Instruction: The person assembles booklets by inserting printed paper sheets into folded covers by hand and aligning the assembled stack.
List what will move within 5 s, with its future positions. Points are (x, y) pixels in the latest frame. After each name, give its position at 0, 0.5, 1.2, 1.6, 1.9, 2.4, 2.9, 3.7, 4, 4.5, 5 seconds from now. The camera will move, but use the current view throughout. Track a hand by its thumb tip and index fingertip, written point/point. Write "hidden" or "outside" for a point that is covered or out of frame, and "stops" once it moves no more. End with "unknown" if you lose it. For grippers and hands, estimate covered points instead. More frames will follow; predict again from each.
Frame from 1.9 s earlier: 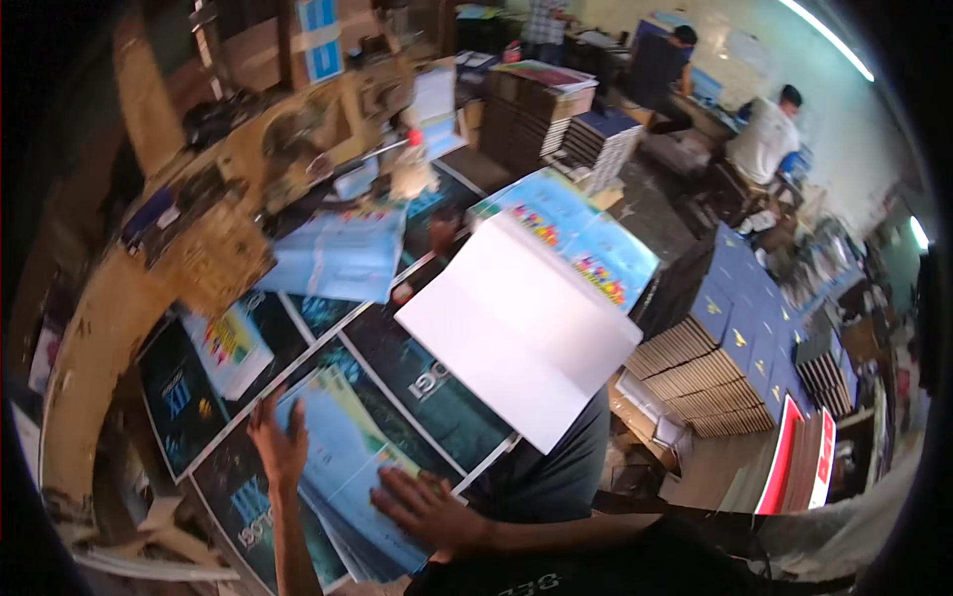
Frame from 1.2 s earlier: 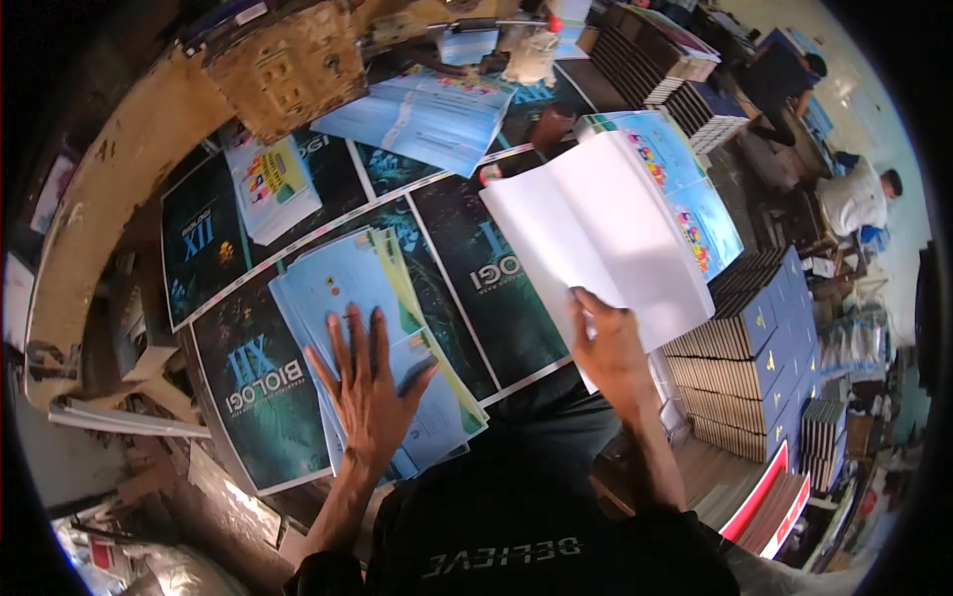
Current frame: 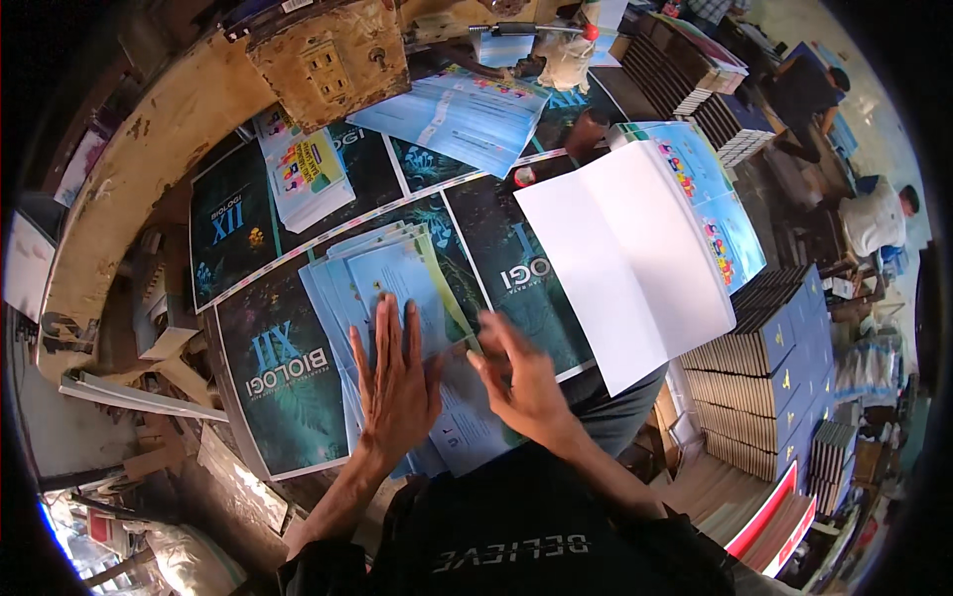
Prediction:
blue-covered booklet with white pages: (622, 261) (489, 296) hidden hidden hidden hidden hidden hidden hidden hidden hidden
blue-covered booklet with white pages: hidden (625, 256) (492, 303) (437, 342) hidden hidden hidden hidden hidden hidden hidden
blue-covered booklet with white pages: hidden hidden (627, 256) (632, 252) (474, 299) (422, 345) hidden hidden hidden hidden hidden
blue-covered booklet with white pages: hidden hidden hidden hidden (633, 260) (623, 260) (428, 345) hidden hidden hidden hidden
blue-covered booklet with white pages: hidden hidden hidden hidden hidden hidden hidden (627, 256) (537, 281) (410, 345) hidden
left hand: (444, 361)/(398, 302) (467, 371)/(410, 298) (477, 379)/(411, 297) (484, 399)/(408, 310) (472, 379)/(401, 301) (469, 383)/(399, 310) (452, 367)/(402, 309) (463, 379)/(405, 310) (462, 370)/(406, 301) (400, 307)/(375, 261) (374, 282)/(340, 234)
right hand: (485, 356)/(499, 309) (552, 331)/(543, 299) (543, 329)/(533, 302) (588, 314)/(607, 279) (530, 343)/(526, 309) (601, 320)/(612, 280) (517, 327)/(539, 289) (570, 315)/(594, 275) (578, 326)/(569, 291) (441, 447)/(440, 364) (446, 472)/(422, 381)

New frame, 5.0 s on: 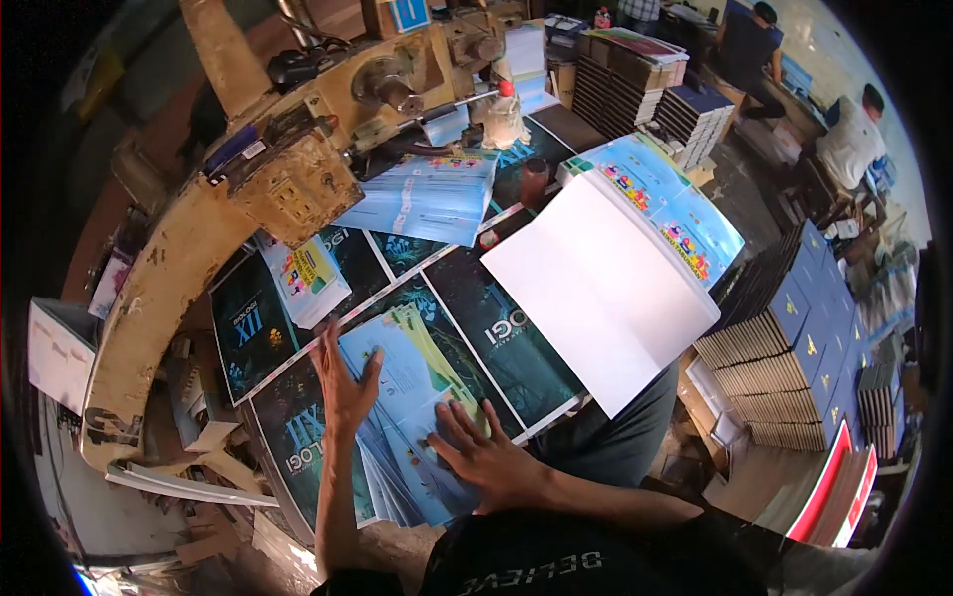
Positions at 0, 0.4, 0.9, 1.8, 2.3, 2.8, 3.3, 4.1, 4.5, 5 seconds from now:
blue-covered booklet with white pages: hidden (600, 283) (458, 373) hidden hidden hidden hidden hidden hidden hidden
blue-covered booklet with white pages: hidden hidden hidden (592, 289) (478, 345) (435, 398) hidden hidden hidden hidden
blue-covered booklet with white pages: hidden hidden hidden hidden (588, 283) (594, 286) (428, 407) hidden hidden hidden
left hand: (381, 359)/(345, 322) (460, 427)/(403, 386) (453, 424)/(385, 375) (453, 415)/(413, 373) (465, 418)/(406, 369) (464, 419)/(396, 378) (450, 405)/(402, 363) (436, 404)/(403, 362) (389, 352)/(357, 322) (370, 435)/(354, 435)
right hand: (475, 514)/(437, 436) (529, 397)/(540, 350) (506, 410)/(489, 377) (493, 401)/(500, 355) (537, 371)/(523, 334) (577, 348)/(589, 303) (496, 404)/(497, 354) (477, 453)/(478, 389) (467, 500)/(449, 427) (434, 431)/(469, 382)

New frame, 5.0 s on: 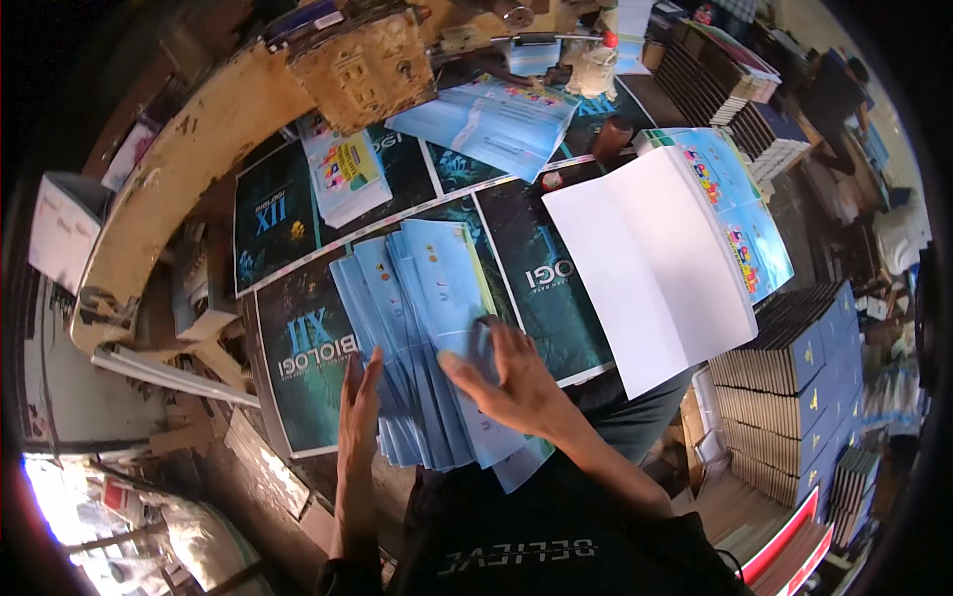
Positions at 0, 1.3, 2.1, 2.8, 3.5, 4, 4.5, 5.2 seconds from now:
stack of folded blue booklets: (432, 350) (491, 314) (427, 335) (458, 342) (457, 338) (441, 344) (447, 356) (449, 354)
left hand: (375, 356)/(357, 352) (470, 312)/(447, 283) (406, 352)/(432, 270) (409, 399)/(393, 335) (422, 395)/(398, 327) (410, 378)/(408, 330) (416, 393)/(374, 350) (372, 399)/(336, 348)
right hand: (447, 367)/(493, 324) (485, 379)/(567, 276) (471, 372)/(460, 312) (478, 401)/(425, 299) (450, 410)/(429, 320) (454, 369)/(438, 322) (503, 383)/(502, 306) (547, 344)/(541, 300)

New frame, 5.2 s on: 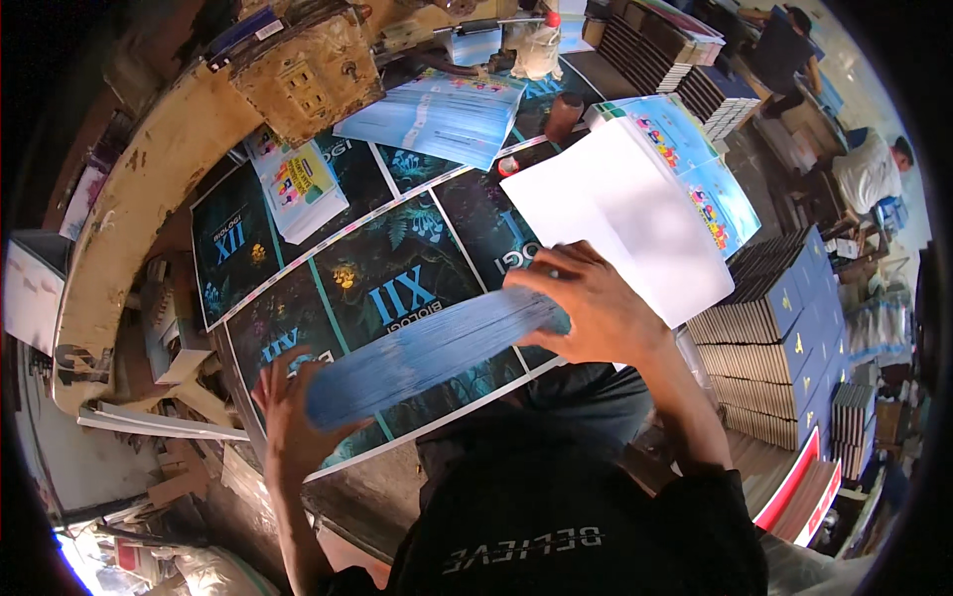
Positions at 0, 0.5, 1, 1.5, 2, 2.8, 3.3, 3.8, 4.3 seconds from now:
stack of folded blue booklets: (432, 355) (422, 340) (418, 350) (411, 361) (433, 366) (433, 342) (425, 349) (435, 344) (419, 357)
left hand: (359, 413)/(314, 367) (341, 411)/(298, 367) (319, 403)/(296, 372) (340, 396)/(328, 376) (359, 425)/(278, 365) (410, 360)/(387, 331) (369, 389)/(325, 336) (386, 362)/(348, 319) (346, 365)/(320, 342)
right hand: (530, 329)/(518, 285) (511, 352)/(523, 237) (507, 371)/(522, 272) (494, 453)/(452, 263) (473, 349)/(436, 312) (479, 366)/(452, 299) (509, 359)/(503, 295) (486, 369)/(505, 311) (490, 365)/(512, 322)

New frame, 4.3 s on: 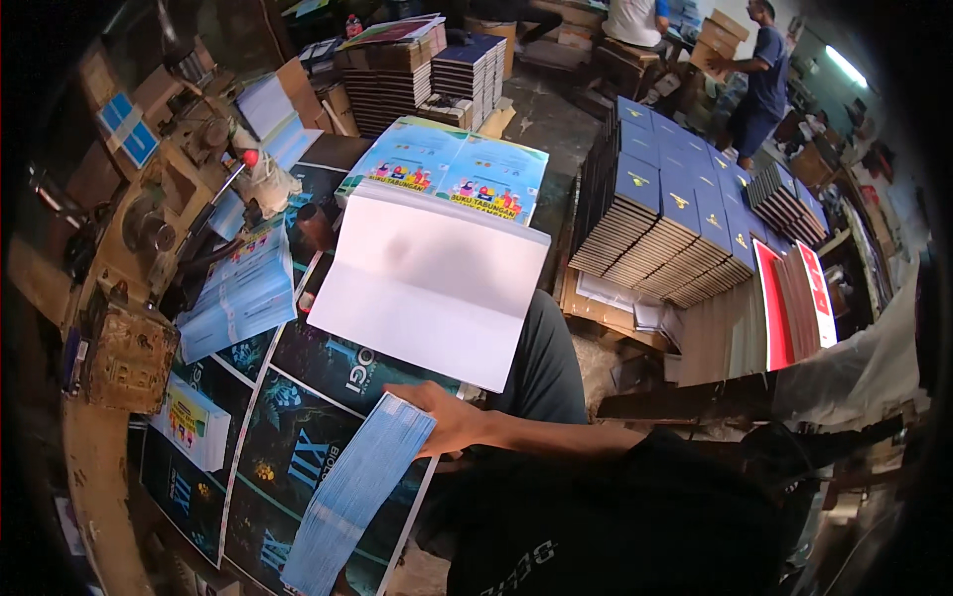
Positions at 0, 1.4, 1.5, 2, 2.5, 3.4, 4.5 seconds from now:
stack of folded blue booklets: (354, 492) (353, 508) (349, 507) (330, 458) (306, 490) (342, 472) (333, 472)
left hand: (319, 529)/(292, 524) (276, 565)/(269, 541) (275, 542)/(266, 512) (350, 499)/(334, 483) (307, 575)/(216, 589) (338, 553)/(286, 537) (330, 546)/(300, 557)
right hand: (394, 467)/(385, 423) (366, 467)/(342, 482) (356, 487)/(349, 498) (320, 426)/(309, 381) (347, 477)/(301, 465) (391, 420)/(374, 379) (385, 434)/(368, 385)

